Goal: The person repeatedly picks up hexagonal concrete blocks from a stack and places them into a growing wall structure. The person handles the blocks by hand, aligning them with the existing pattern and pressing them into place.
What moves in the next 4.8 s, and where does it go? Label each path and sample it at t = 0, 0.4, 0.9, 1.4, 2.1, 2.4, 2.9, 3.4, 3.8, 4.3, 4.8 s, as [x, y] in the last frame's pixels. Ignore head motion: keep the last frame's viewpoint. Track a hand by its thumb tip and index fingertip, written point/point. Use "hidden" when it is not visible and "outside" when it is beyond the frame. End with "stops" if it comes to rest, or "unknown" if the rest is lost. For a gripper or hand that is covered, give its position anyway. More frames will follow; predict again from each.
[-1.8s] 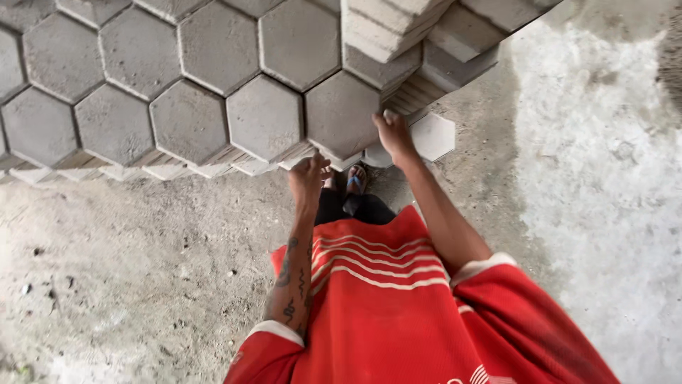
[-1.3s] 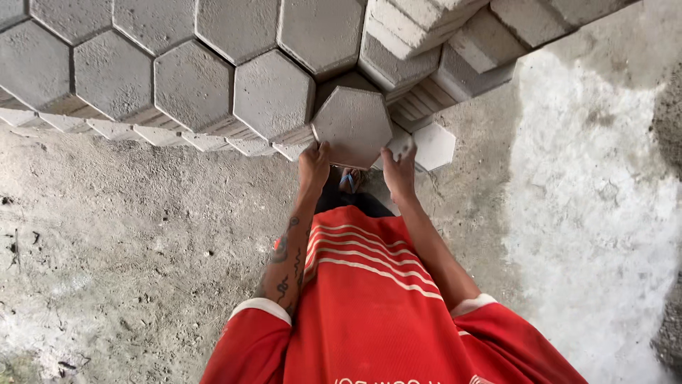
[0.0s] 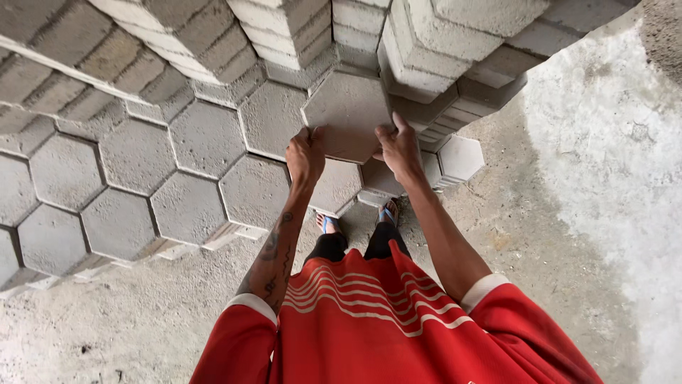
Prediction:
gray hexagonal concrete block: [346, 116] [332, 93] [337, 45] [343, 39] [394, 88] [394, 88] [394, 88] [394, 88] [394, 88] [394, 88] hidden
gray hexagonal concrete block: [379, 177] [379, 177] [379, 177] [379, 177] [392, 158] [396, 174] [396, 176] [404, 161] [349, 98] [351, 95] [350, 75]
left hand: [320, 128]/[317, 145] [334, 147]/[303, 115] [330, 117]/[304, 78] [331, 113]/[304, 76] [390, 201]/[391, 200] [377, 197]/[378, 202] [382, 194]/[378, 204] [370, 175]/[361, 172] [316, 108]/[313, 124] [341, 125]/[304, 94] [340, 116]/[303, 75]
right hand: [379, 127]/[396, 112] [353, 143]/[391, 121] [347, 124]/[378, 100] [352, 121]/[376, 97] [414, 149]/[417, 149] [424, 178]/[426, 178] [422, 171]/[426, 163] [443, 162]/[444, 152] [389, 102]/[396, 110] [350, 144]/[394, 115] [356, 117]/[396, 84]

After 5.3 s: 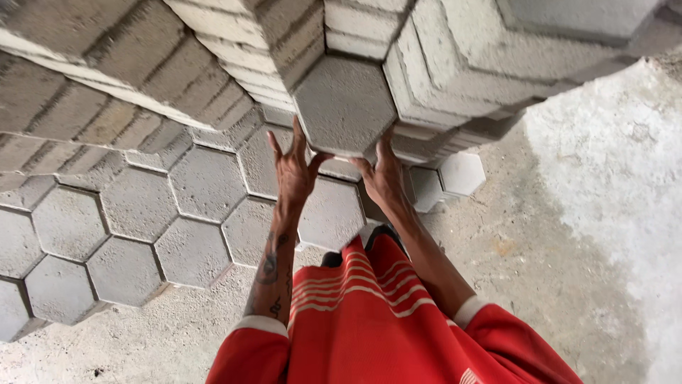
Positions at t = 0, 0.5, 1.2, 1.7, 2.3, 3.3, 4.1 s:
gray hexagonal concrete block: [345, 105] [348, 145] [348, 145] [348, 145] [348, 145] [348, 145] hidden
gray hexagonal concrete block: [368, 199] [368, 199] [390, 202] [396, 207] [397, 209] [354, 127] [354, 92]
left hand: [338, 157]/[298, 119] [368, 212]/[357, 194] [380, 224]/[383, 230] [387, 224]/[385, 237] [374, 234]/[373, 257] [345, 200]/[299, 154] [343, 152]/[296, 100]
right hand: [355, 160]/[385, 128] [411, 193]/[412, 178] [413, 207]/[420, 202] [417, 202]/[419, 201] [446, 215]/[445, 208] [358, 198]/[412, 161] [352, 151]/[403, 119]

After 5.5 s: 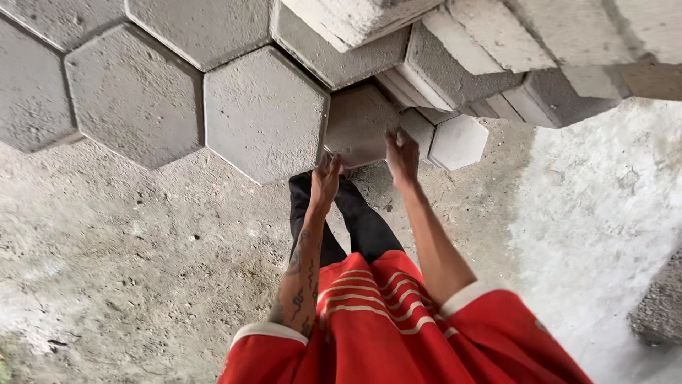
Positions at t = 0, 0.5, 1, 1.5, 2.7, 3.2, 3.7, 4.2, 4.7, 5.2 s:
gray hexagonal concrete block: [360, 126] [360, 136] [394, 212] [410, 251] hidden hidden hidden hidden hidden hidden
dark gray hexagonal concrete block: hidden hidden [357, 123] [357, 123] [357, 123] [357, 123] [357, 123] [357, 123] [357, 117] [353, 140]
left hand: [338, 157]/[342, 162] [333, 148]/[333, 165] [363, 207]/[341, 230] [299, 198]/[222, 234] unknown
right hand: [388, 132]/[393, 130] [389, 131]/[395, 123] [423, 207]/[429, 195] [557, 268]/[552, 186] outside outside [439, 208]/[440, 171] [411, 183]/[412, 181] [369, 133]/[388, 129] [384, 140]/[397, 134]

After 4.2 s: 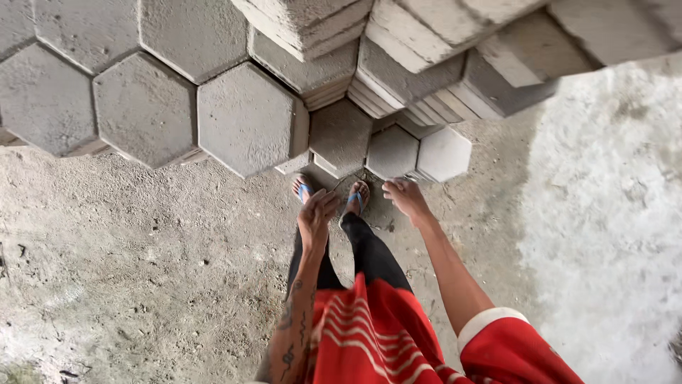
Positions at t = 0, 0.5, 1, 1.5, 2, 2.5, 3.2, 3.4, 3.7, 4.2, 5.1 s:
dark gray hexagonal concrete block: [340, 134] [338, 129] [338, 152] [337, 150] [342, 171] [350, 236] hidden hidden hidden hidden hidden
left hand: [321, 199]/[326, 188] [324, 159]/[320, 156] [313, 164]/[312, 162] [316, 155]/[322, 172] [326, 180]/[323, 193] [313, 254]/[316, 263] outside outside unknown
right hand: [383, 180]/[388, 181] [349, 142]/[369, 140] [363, 148]/[377, 144] [356, 147]/[361, 145] [365, 173]/[371, 164] [387, 238]/[397, 213] outside outside [43, 158]/[325, 33] outside outside

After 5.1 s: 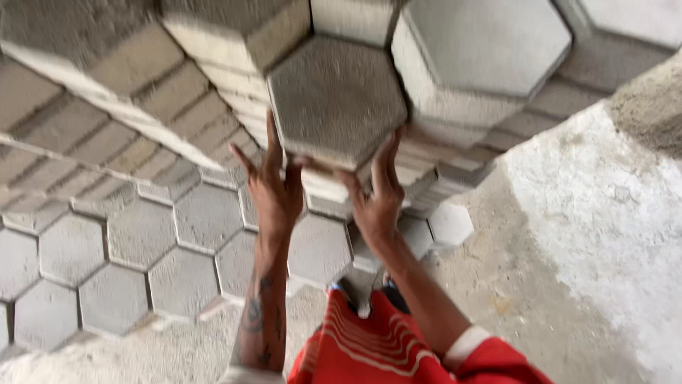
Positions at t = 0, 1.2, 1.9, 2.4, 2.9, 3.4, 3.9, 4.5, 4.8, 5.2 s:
dark gray hexagonal concrete block: [337, 100] hidden hidden hidden hidden [364, 117] hidden hidden hidden hidden
gray hexagonal concrete block: [360, 245] [360, 245] [369, 253] [367, 252] [406, 307] [401, 252] [356, 140] [370, 110] [354, 73] [350, 59]
left hand: [309, 160]/[269, 117] [385, 290]/[384, 290] [358, 265]/[362, 277] [356, 263]/[355, 271] [386, 317]/[376, 311] [349, 287]/[333, 268] [298, 144]/[294, 181] [350, 189]/[291, 136] [332, 149]/[282, 102] [318, 132]/[273, 88]
right hand: [339, 172]/[389, 136] [413, 264]/[416, 261] [387, 265]/[387, 266] [384, 250]/[384, 250] [428, 300]/[431, 299] [472, 280]/[473, 261] [443, 172]/[448, 136] [376, 197]/[453, 139] [358, 159]/[426, 104] [345, 147]/[410, 99]

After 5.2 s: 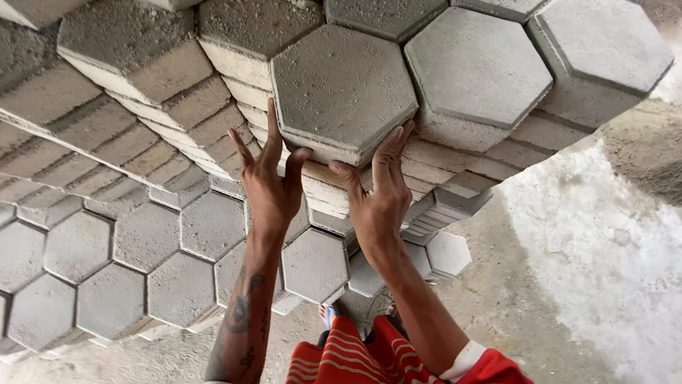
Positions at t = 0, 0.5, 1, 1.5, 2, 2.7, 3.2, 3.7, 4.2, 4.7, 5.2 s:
light gray hexagonal concrete block: [314, 265] [314, 265] [314, 265] [314, 265] [314, 265] [313, 281] [307, 283] [246, 227] [234, 219] [251, 195] [256, 184]
left hand: [309, 150]/[272, 108] [413, 186]/[419, 163] [429, 175]/[441, 136] [370, 247]/[368, 227] [294, 301]/[297, 300] [294, 305]/[295, 306] [291, 299]/[288, 309] [223, 230]/[224, 237] [219, 259]/[204, 220] [236, 229]/[223, 196] [240, 216]/[223, 184]
right hand: [334, 165]/[394, 125] [502, 180]/[522, 151] [467, 147]/[506, 119] [470, 202]/[468, 184] [341, 264]/[352, 254] [335, 300]/[343, 295] [331, 271]/[343, 267] [279, 224]/[289, 221] [223, 253]/[276, 238] [246, 230]/[279, 213] [254, 221]/[288, 204]

